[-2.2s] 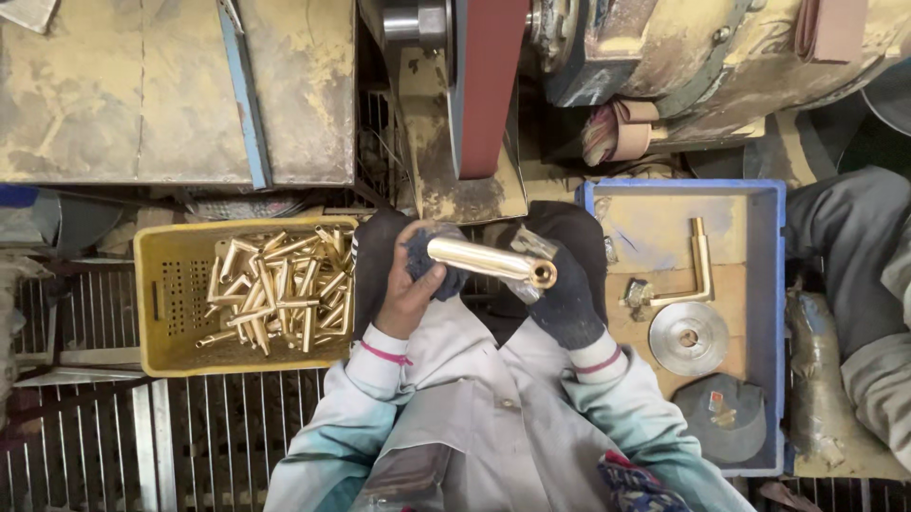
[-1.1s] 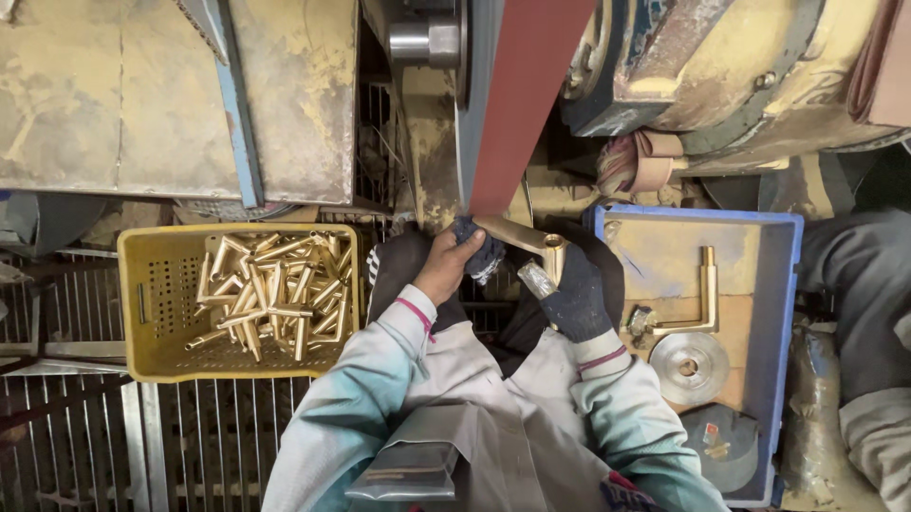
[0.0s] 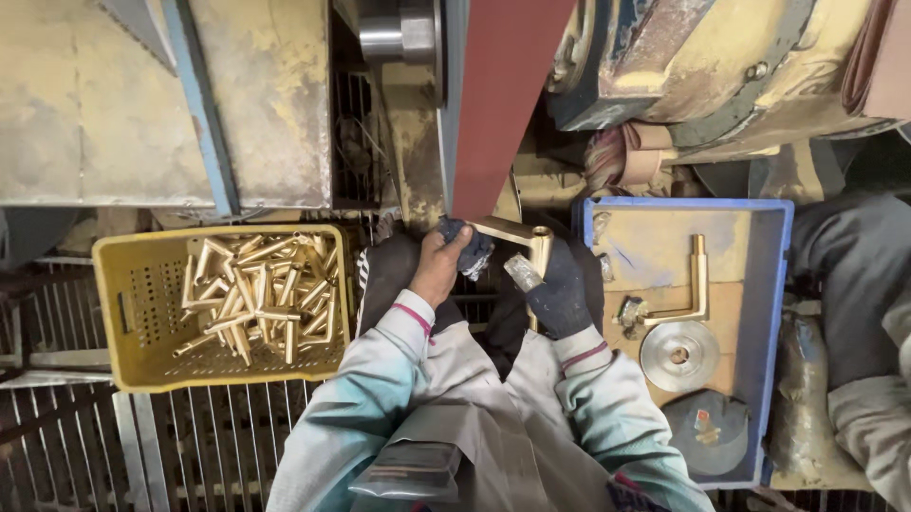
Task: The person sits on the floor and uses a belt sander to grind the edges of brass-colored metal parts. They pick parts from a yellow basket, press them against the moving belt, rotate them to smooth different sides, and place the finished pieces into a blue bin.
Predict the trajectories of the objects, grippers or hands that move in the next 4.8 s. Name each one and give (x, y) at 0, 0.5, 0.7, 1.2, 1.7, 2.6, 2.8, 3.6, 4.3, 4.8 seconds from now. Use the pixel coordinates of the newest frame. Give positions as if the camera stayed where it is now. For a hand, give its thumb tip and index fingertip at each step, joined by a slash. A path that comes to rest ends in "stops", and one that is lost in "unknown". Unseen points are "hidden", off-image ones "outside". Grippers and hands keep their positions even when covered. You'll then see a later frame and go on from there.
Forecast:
L-shaped brass lever handle: (522, 236) (492, 229) (528, 235) (499, 228) (497, 231) (486, 231) (503, 223) (541, 324) (541, 301) (528, 240)
dark blue rag: (468, 246) (437, 243) (471, 246) (440, 239) (434, 239) (429, 236) (445, 233) (447, 355) (463, 308) (467, 245)
left hand: (468, 225)/(474, 224) (439, 216)/(446, 220) (473, 221)/(480, 224) (443, 213)/(448, 219) (438, 213)/(443, 219) (431, 209)/(436, 211) (450, 203)/(454, 203) (472, 371)/(456, 312) (465, 302)/(465, 269) (472, 226)/(475, 220)
right hand: (499, 251)/(514, 231) (486, 254)/(497, 238) (498, 247)/(514, 233) (484, 250)/(498, 243) (484, 252)/(493, 242) (468, 243)/(483, 239) (480, 242)/(491, 238) (548, 331)/(572, 288) (529, 329)/(549, 278) (511, 271)/(532, 237)

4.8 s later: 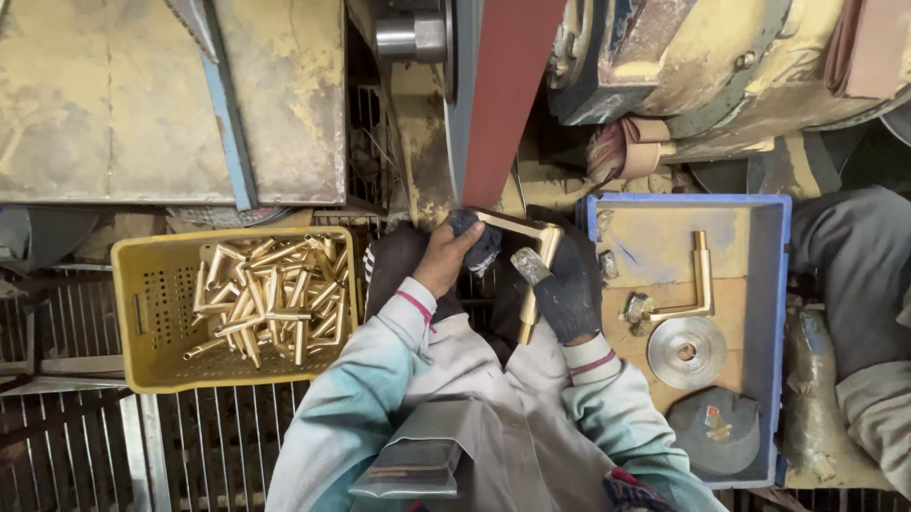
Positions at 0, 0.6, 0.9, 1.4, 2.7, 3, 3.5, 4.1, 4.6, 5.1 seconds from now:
L-shaped brass lever handle: (535, 233) (519, 230) (502, 225) (522, 279) (525, 304) (532, 256) (529, 224) (499, 219) (532, 323) (538, 352)
dark blue rag: (475, 240) (460, 239) (447, 234) (452, 296) (448, 328) (469, 270) (469, 236) (444, 239) (454, 376) (432, 349)
left hand: (480, 221)/(484, 216) (463, 215)/(467, 221) (449, 208)/(451, 212) (463, 298)/(449, 258) (462, 336)/(446, 288) (469, 257)/(472, 243) (474, 214)/(479, 213) (445, 213)/(448, 206) (481, 381)/(463, 337) (448, 363)/(439, 320)
right hand: (519, 261)/(539, 228) (492, 240)/(503, 229) (485, 240)/(496, 233) (523, 293)/(537, 242) (527, 319)/(551, 266) (527, 283)/(544, 243) (505, 240)/(522, 218) (492, 249)/(506, 226) (544, 308)/(548, 252) (525, 311)/(521, 280)

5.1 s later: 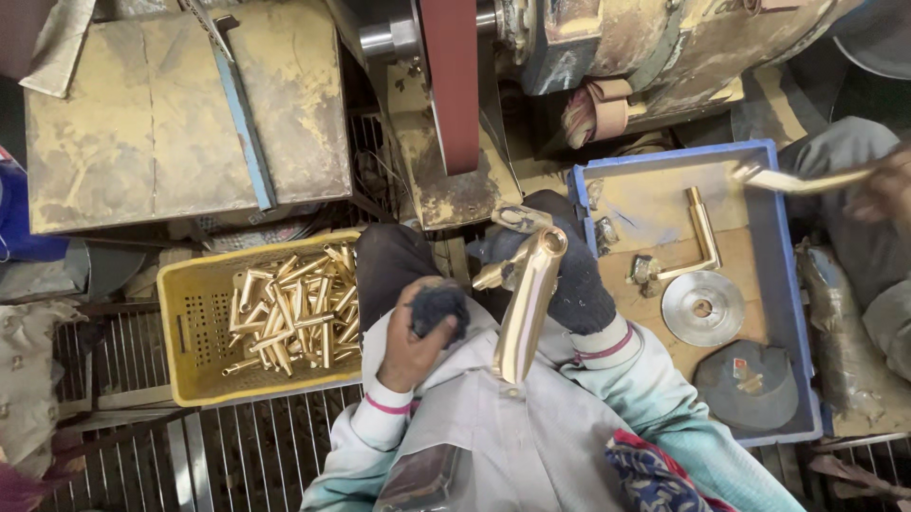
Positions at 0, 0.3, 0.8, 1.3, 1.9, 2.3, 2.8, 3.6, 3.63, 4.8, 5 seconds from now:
L-shaped brass lever handle: (532, 292) (522, 260) (436, 249) (308, 333) (448, 253) (472, 261) (470, 279) (463, 279) (463, 279) (454, 253) (411, 239)
dark blue rag: (438, 310) (432, 311) (403, 333) (327, 373) (383, 340) (440, 298) (446, 302) (458, 305) (458, 304) (446, 289) (423, 311)
left hand: (455, 321)/(442, 284) (459, 326)/(433, 284) (420, 322)/(407, 303) (309, 344)/(310, 349) (383, 340)/(390, 309) (452, 309)/(440, 275) (463, 309)/(451, 273) (478, 323)/(467, 296) (474, 322)/(465, 295) (470, 322)/(456, 295) (438, 306)/(428, 287)
right hand: (514, 253)/(508, 229) (481, 257)/(476, 228) (431, 262)/(418, 252) (419, 276)/(404, 267) (430, 296)/(414, 263) (465, 300)/(457, 265) (471, 326)/(474, 282) (466, 334)/(468, 285) (465, 335)/(466, 286) (446, 313)/(435, 278) (440, 312)/(425, 263)

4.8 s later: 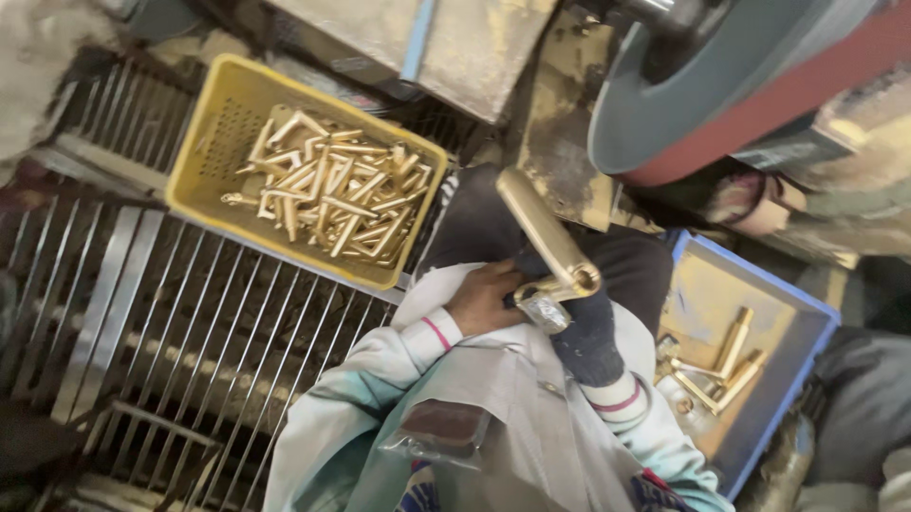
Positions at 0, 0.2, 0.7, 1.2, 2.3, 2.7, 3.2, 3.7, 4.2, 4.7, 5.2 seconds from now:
L-shaped brass lever handle: (555, 245) (527, 207) (332, 206) hidden hidden hidden hidden hidden hidden hidden hidden
L-shaped brass lever handle: (726, 395) (726, 395) (726, 395) (726, 395) (726, 395) (726, 395) (754, 400) (739, 399) (671, 338) (572, 319) (557, 297)
dark blue rag: (524, 270) (494, 277) (378, 255) (337, 221) (486, 200) (452, 193) (454, 190) (464, 187) (520, 263) (500, 278) (496, 273)
left hand: (526, 312)/(530, 282) (511, 282)/(513, 260) (374, 213)/(381, 221) (363, 213)/(347, 201) (493, 219)/(492, 177) (464, 197)/(464, 167) (469, 192)/(465, 162) (476, 190)/(473, 161) (530, 271)/(532, 248) (509, 262)/(514, 253) (497, 272)/(504, 247)
right hand: (529, 299)/(542, 263) (527, 296)/(544, 244) (510, 287)/(508, 251) (509, 274)/(509, 243) (564, 290)/(578, 258) (666, 320)/(685, 311) (715, 384)/(753, 400) (724, 384)/(745, 405) outside outside (690, 292)/(699, 272)

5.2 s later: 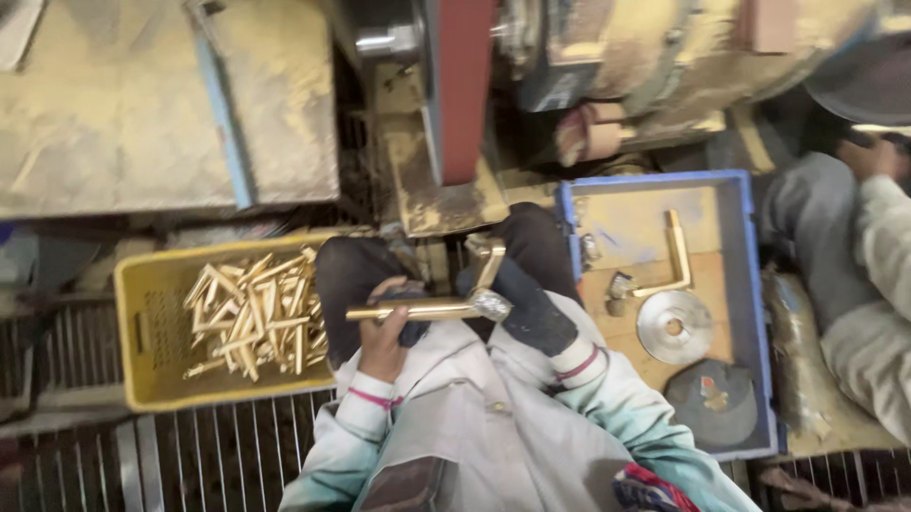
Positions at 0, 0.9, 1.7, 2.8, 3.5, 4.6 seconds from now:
L-shaped brass lever handle: (453, 307) (440, 245) (448, 271) (440, 254) (443, 272) (455, 279)
dark blue rag: (407, 313) (423, 279) (424, 312) (414, 281) (409, 286) (432, 305)
left hand: (406, 313)/(404, 287) (416, 255)/(417, 248) (416, 284)/(420, 284) (406, 262)/(408, 250) (405, 278)/(399, 247) (426, 293)/(426, 281)
right hand: (568, 234)/(566, 213) (452, 234)/(447, 225) (455, 243)/(457, 247) (463, 248)/(453, 217) (476, 298)/(474, 253) (476, 255)/(474, 237)

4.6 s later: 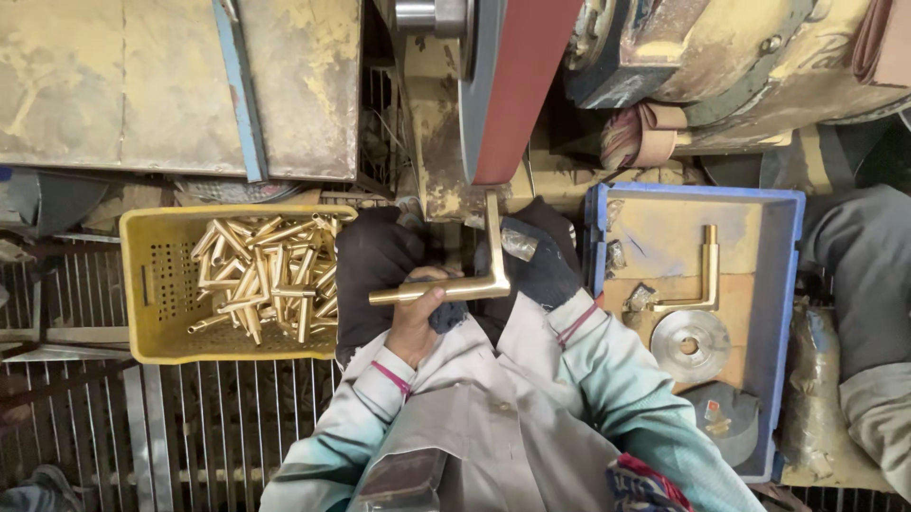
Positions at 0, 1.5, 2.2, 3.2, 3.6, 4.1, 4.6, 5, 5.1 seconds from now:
L-shaped brass lever handle: (474, 287) (462, 217) (458, 212) (473, 359) (480, 376) stops
dark blue rag: (446, 306) (442, 242) (443, 240) (442, 384) (441, 396) (430, 401) (426, 386) stops
left hand: (442, 293)/(442, 279) (428, 204)/(435, 205) (428, 207)/(436, 209) (446, 405)/(431, 362) (462, 426)/(441, 386) (447, 412)/(438, 373) (434, 397)/(435, 357) stops
right hand: (497, 257)/(498, 236) (490, 196)/(477, 213) (495, 219)/(488, 218) (500, 322)/(482, 301) (515, 329)/(489, 300) (490, 343)/(483, 306) (511, 338)/(509, 298) stops

